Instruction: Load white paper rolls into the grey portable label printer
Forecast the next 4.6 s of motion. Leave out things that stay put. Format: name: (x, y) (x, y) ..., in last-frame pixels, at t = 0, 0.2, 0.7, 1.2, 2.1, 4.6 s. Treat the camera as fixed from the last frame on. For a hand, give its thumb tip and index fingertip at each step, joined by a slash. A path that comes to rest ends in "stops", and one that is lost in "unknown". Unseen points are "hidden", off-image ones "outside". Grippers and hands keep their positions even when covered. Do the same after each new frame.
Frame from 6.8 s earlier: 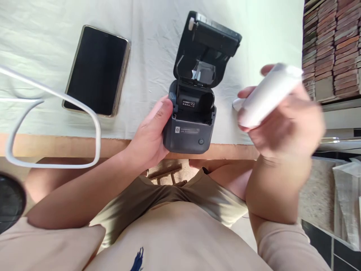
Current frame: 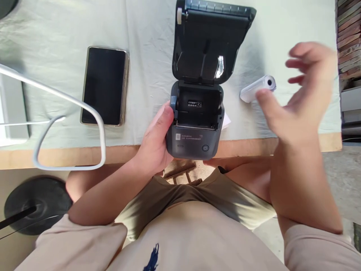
grey portable label printer: (195, 120) (191, 120) (187, 119) (189, 120) (201, 125) (199, 125)
thin white paper roll with wide black core: (226, 120) (226, 120) (228, 114) (249, 106) (231, 110) (192, 148)
left hand: (169, 100)/(195, 104) (161, 96)/(192, 102) (151, 97)/(180, 95) (151, 95)/(184, 99) (188, 103)/(193, 110) (173, 102)/(187, 110)
right hand: (253, 95)/(270, 58) (219, 131)/(214, 102) (222, 123)/(219, 98) (236, 116)/(236, 99) (223, 117)/(245, 123) (209, 136)/(215, 94)

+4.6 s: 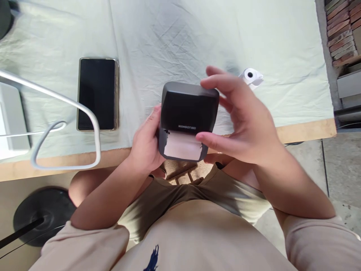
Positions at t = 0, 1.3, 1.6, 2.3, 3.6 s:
grey portable label printer: (187, 123) (180, 116) (181, 116) (184, 118) (186, 120)
thin white paper roll with wide black core: (183, 145) (245, 83) (217, 102) stops
white paper roll with narrow core: (248, 80) (248, 80) (248, 80) hidden (188, 138)
left hand: (162, 103)/(176, 110) (158, 100)/(170, 95) (159, 104)/(173, 103) (165, 103)/(179, 101) (193, 138)/(181, 104)
right hand: (197, 132)/(196, 91) (224, 94)/(230, 78) (205, 113)/(206, 92) unknown

